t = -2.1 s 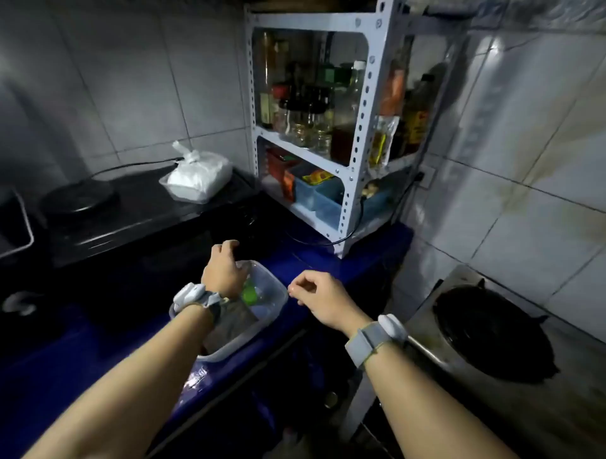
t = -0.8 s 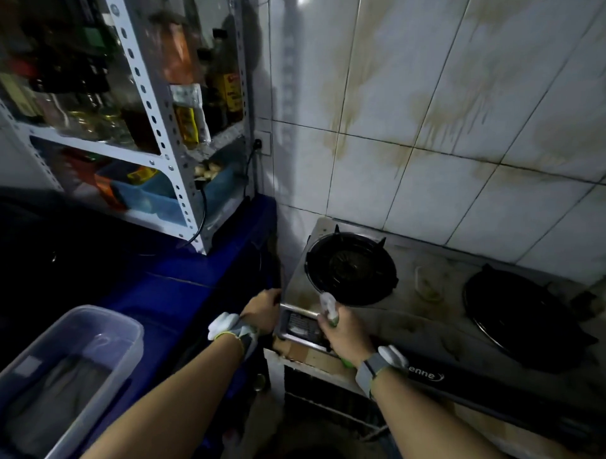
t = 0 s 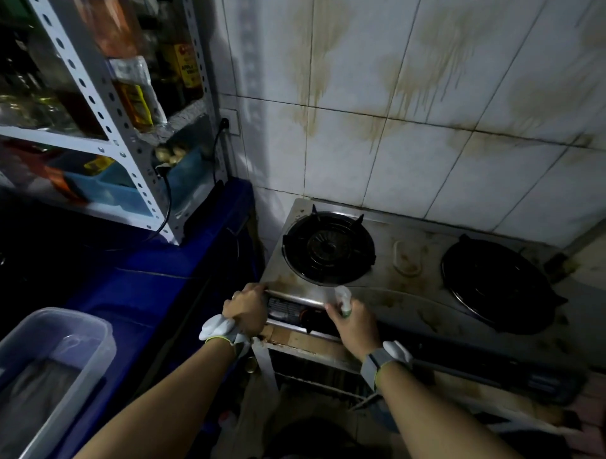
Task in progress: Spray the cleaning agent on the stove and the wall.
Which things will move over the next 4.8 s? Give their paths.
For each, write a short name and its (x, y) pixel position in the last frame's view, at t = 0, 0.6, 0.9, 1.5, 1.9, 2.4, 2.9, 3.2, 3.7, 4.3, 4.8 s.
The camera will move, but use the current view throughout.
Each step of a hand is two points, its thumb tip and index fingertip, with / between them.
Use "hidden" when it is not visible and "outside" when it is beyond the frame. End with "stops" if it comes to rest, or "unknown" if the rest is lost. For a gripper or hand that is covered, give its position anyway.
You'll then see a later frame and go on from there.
small green spray bottle: (347, 310) (396, 331) (435, 344) (479, 356) (528, 367) (582, 371) (594, 342) (593, 305) (566, 263) (523, 244) (468, 243)
left hand: (264, 297)/(270, 287) (322, 296)/(320, 283) (335, 304)/(330, 271) (386, 319)/(380, 259) (400, 298)/(377, 247) (384, 289)/(372, 248) (380, 287)/(370, 248) (382, 284)/(367, 251) (384, 277)/(370, 248) (378, 273)/(368, 248) (377, 274)/(369, 248)
right hand: (327, 304)/(337, 315) (373, 319)/(392, 341) (410, 331)/(424, 346) (454, 343)/(467, 357) (506, 353)/(510, 363) (554, 353)/(562, 374) (564, 330)/(579, 350) (564, 292)/(586, 312) (541, 245)/(548, 264) (496, 232)/(505, 243) (447, 242)/(470, 254)

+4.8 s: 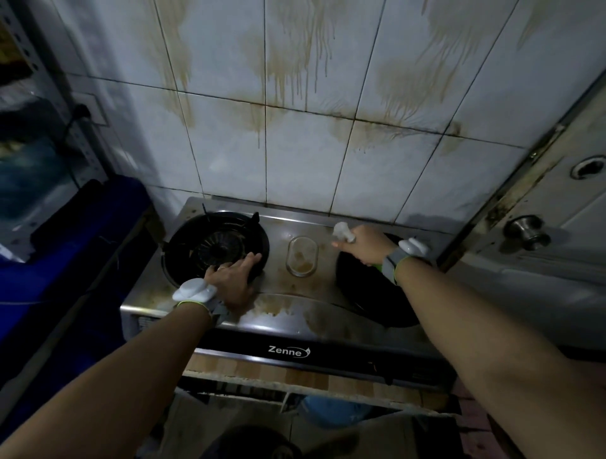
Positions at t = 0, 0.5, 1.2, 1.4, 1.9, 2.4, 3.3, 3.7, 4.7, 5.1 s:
small green spray bottle: (353, 240) (326, 268) (286, 211) (253, 199) (200, 198) (191, 172) (179, 237) (124, 351) (266, 375) (314, 375)
left hand: (262, 280)/(258, 251) (249, 285)/(259, 252) (175, 271)/(161, 234) (170, 268)/(163, 234) (160, 264)/(163, 237) (183, 176)/(186, 165) (193, 235)/(190, 206) (139, 344)/(135, 353) (279, 380)/(282, 371) (321, 345)/(334, 359)
right hand: (334, 241)/(355, 252) (309, 276)/(334, 280) (260, 203)/(282, 216) (225, 199)/(245, 209) (179, 198)/(207, 207) (173, 141)/(171, 149) (173, 225)/(183, 206) (190, 289)/(191, 286) (320, 318)/(316, 319) (315, 403)/(325, 347)

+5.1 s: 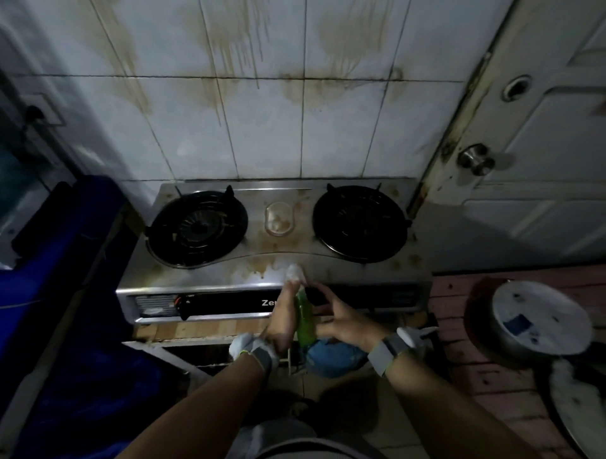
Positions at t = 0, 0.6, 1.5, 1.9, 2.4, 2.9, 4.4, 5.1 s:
small green spray bottle: (303, 310) (344, 333) (403, 282) (309, 189) outside outside outside outside
left hand: (304, 282)/(319, 295) (297, 303)/(295, 284) (279, 282)/(288, 271) (200, 172)/(210, 170) outside outside outside outside
right hand: (307, 331)/(310, 287) (334, 341)/(336, 328) (389, 278)/(391, 276) (296, 194)/(298, 184) outside outside outside outside

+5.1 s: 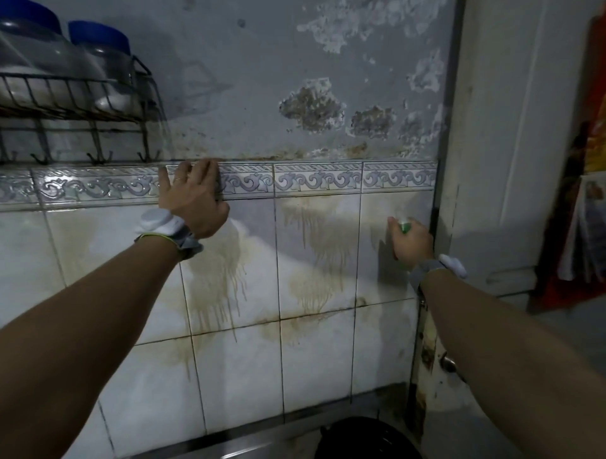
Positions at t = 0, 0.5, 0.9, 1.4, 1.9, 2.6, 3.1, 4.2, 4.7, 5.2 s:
small green spray bottle: (405, 228) (332, 260) (294, 280) (210, 297) (94, 307) (67, 348) (86, 391) (195, 361) (293, 295) (328, 316)
left hand: (221, 201)/(211, 164) (219, 211)/(213, 172) (170, 251)/(162, 215) (60, 287)/(36, 247) outside outside outside (108, 335)/(122, 302) (189, 301)/(191, 273) (222, 304)/(220, 280)
right hand: (390, 218)/(394, 232) (316, 250)/(323, 264) (281, 273)/(285, 286) (195, 289)/(206, 299) (78, 301)/(95, 301) (59, 341)/(75, 342) (74, 389)/(97, 384) (181, 350)/(196, 369) (280, 285)/(287, 294) (314, 310)/(320, 324)

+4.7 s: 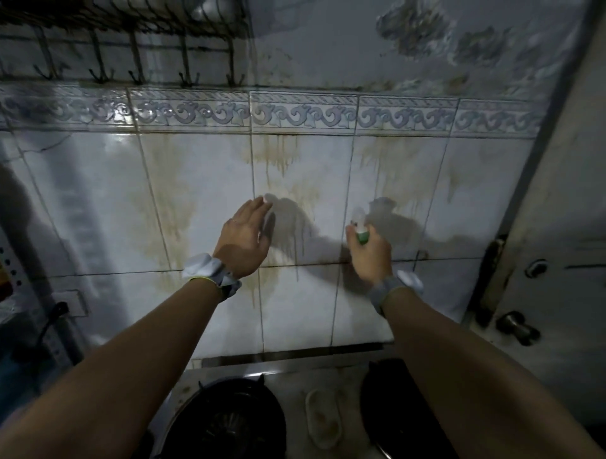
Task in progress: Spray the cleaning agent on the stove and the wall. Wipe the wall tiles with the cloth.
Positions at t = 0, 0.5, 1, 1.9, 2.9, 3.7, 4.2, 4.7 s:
small green spray bottle: (363, 238) (395, 264) (429, 280) (130, 448) outside outside stops
left hand: (266, 233)/(266, 207) (293, 240)/(291, 218) (298, 253)/(296, 224) (148, 416)/(139, 412) outside unknown
right hand: (351, 228)/(354, 237) (380, 256)/(385, 270) (419, 272)/(421, 283) (140, 447)/(128, 396) outside outside outside (85, 363)/(103, 370)

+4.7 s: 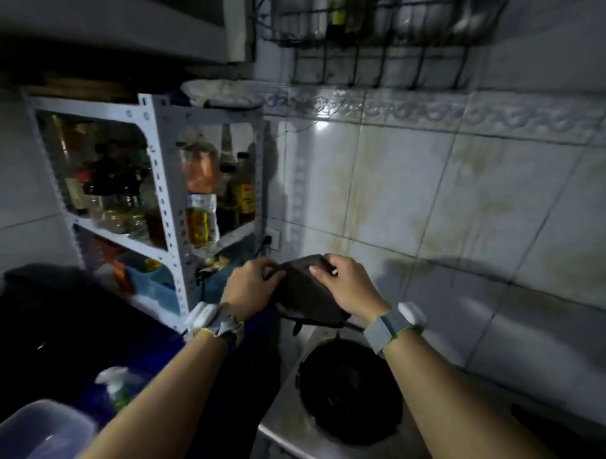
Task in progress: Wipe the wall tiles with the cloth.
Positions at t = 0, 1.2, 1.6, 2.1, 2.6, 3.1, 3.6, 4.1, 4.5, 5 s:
dark grey cloth: (306, 292) (325, 110) (436, 142) (343, 132) (370, 134) (421, 118) (350, 125) (502, 119) (423, 136) (483, 115)
left hand: (284, 271)/(281, 267) (342, 116)/(320, 97) (444, 169)/(453, 147) (370, 128)/(346, 119) (375, 158)/(371, 127) (450, 142)/(442, 113) (367, 143)/(352, 122) (525, 155)/(536, 119) (428, 163)/(430, 133) (511, 136)/(504, 103)
right hand: (312, 264)/(318, 274) (487, 144)/(522, 102) (485, 139)/(521, 104) (484, 141)/(519, 105) (490, 139)/(520, 105) (486, 142)/(518, 106) (537, 140)/(578, 102) (543, 136)/(578, 101) (565, 158)/(596, 117) (570, 161)/(597, 124)

